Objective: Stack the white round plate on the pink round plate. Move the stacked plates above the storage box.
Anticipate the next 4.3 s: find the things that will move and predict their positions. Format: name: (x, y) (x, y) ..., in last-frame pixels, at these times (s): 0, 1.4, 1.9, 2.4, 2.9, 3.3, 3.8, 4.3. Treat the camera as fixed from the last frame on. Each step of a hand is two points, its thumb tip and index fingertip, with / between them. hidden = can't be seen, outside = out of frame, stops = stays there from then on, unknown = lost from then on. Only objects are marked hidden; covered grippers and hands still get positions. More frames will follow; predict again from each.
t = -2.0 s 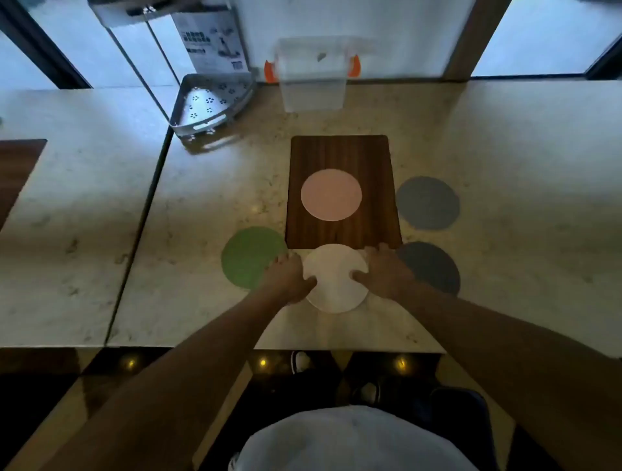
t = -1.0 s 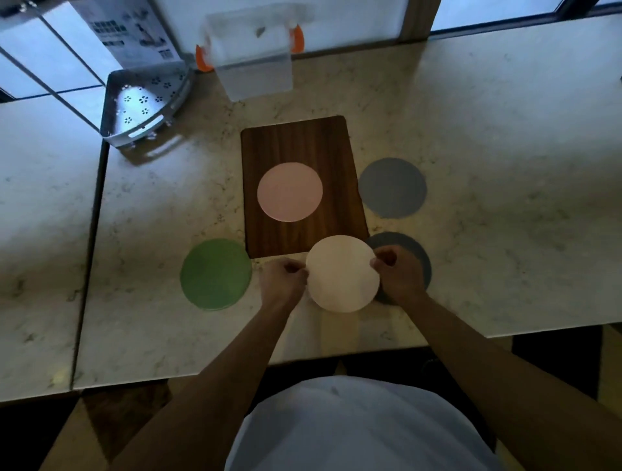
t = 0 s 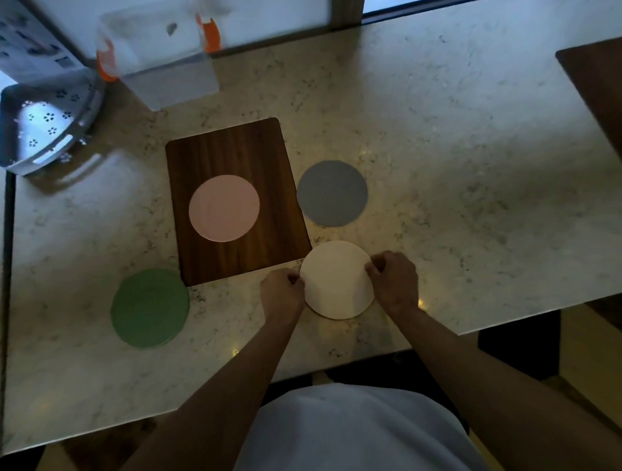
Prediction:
white round plate: (338, 280) (332, 191) (332, 191) (331, 192) (299, 197) (223, 202) (222, 207) (219, 207)
left hand: (301, 276)/(301, 272) (299, 190)/(296, 185) (298, 188)/(297, 186) (299, 190)/(298, 189) (265, 197)/(264, 195) (186, 205)/(186, 200) (187, 211)/(192, 207) (189, 209)/(183, 208)
right hand: (370, 262)/(373, 260) (360, 175)/(362, 175) (363, 174)/(363, 173) (364, 179)/(364, 177) (322, 173)/(323, 170) (249, 178)/(255, 174) (249, 187)/(254, 183) (247, 191)/(249, 195)

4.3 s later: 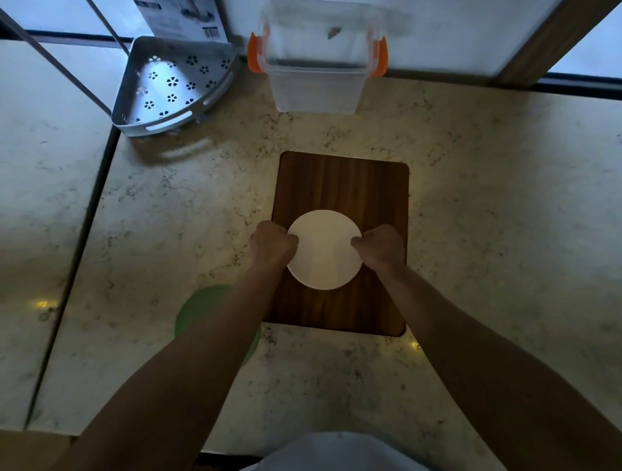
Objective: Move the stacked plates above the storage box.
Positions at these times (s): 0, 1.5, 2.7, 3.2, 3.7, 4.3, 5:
white round plate: (325, 250) (189, 352) (190, 353) (231, 297) (312, 109) outside (315, 2)
left hand: (292, 241)/(290, 241) (168, 336)/(180, 319) (182, 319)/(183, 310) (224, 246)/(223, 244) (282, 95)/(276, 97) outside (282, 21)/(282, 21)
right hand: (356, 239)/(362, 250) (253, 317)/(262, 309) (248, 320)/(255, 320) (295, 258)/(297, 259) (355, 101)/(357, 105) outside (352, 21)/(355, 16)

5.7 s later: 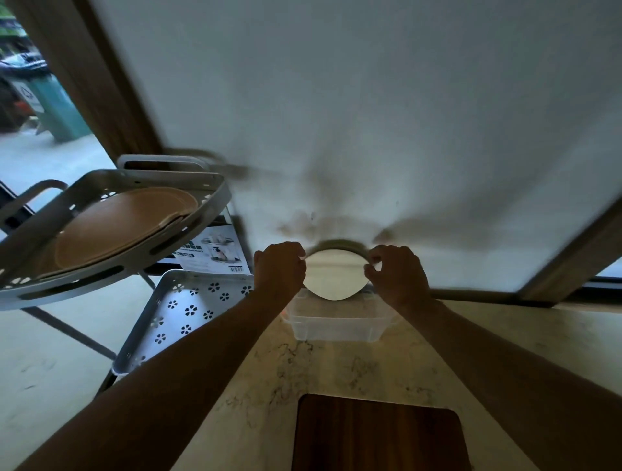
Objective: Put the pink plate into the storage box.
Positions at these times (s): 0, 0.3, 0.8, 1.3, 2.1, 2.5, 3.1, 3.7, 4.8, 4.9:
white round plate: (335, 274) (302, 299) (302, 299) (302, 299) (302, 299) (302, 299) hidden hidden hidden hidden
pink lettered plate with hanging tab: (124, 224) (124, 224) (124, 224) (123, 215) (65, 163) (199, 238) (345, 289) (348, 271) (339, 274) (340, 274)
left hand: (301, 256)/(303, 253) (277, 264)/(277, 259) (116, 272)/(100, 259) (92, 250)/(103, 255) (47, 213)/(50, 200) (60, 150)/(11, 74) (319, 224)/(329, 224) (335, 223)/(340, 228) (327, 244)/(327, 239) (328, 241)/(329, 236)
right hand: (368, 261)/(371, 256) (322, 261)/(320, 255) (162, 243)/(174, 265) (131, 210)/(164, 237) (23, 123)/(50, 131) (140, 129)/(153, 129) (343, 210)/(334, 217) (345, 222)/(345, 224) (337, 246)/(337, 239) (355, 253)/(352, 241)

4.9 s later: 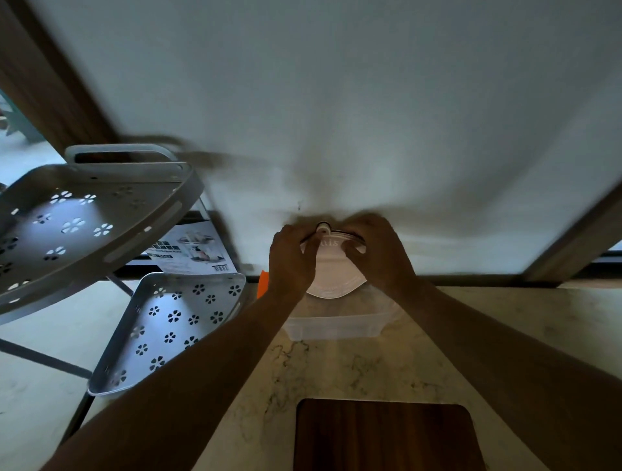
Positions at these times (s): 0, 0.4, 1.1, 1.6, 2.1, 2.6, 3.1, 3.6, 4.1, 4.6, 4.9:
left hand: (318, 233)/(319, 226) (308, 255)/(305, 237) (300, 247)/(304, 233) (303, 251)/(303, 238) (303, 258)/(302, 246) (302, 254)/(303, 246) stops
right hand: (349, 244)/(345, 230) (355, 243)/(353, 234) (355, 241)/(355, 234) (356, 253)/(361, 237) (357, 258)/(361, 253) (355, 255)/(357, 251) stops

